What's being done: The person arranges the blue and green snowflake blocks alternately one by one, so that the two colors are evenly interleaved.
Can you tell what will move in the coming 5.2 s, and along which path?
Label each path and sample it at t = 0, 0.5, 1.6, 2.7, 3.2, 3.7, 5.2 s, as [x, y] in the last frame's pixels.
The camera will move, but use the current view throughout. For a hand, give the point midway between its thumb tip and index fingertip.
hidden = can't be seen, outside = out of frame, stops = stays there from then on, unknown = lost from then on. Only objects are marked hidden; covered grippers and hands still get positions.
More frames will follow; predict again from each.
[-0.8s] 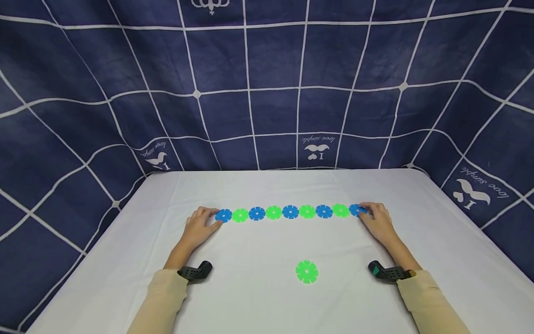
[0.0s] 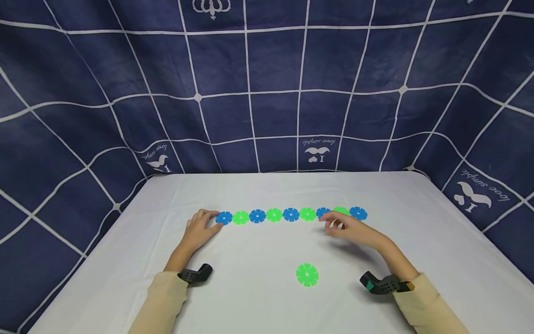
green snowflake block: [308, 275] [308, 275] [307, 274] [336, 233] [356, 216] [371, 208] hidden
right hand: [322, 229] [308, 263] [309, 279] [333, 229] [356, 211] [376, 205] unknown

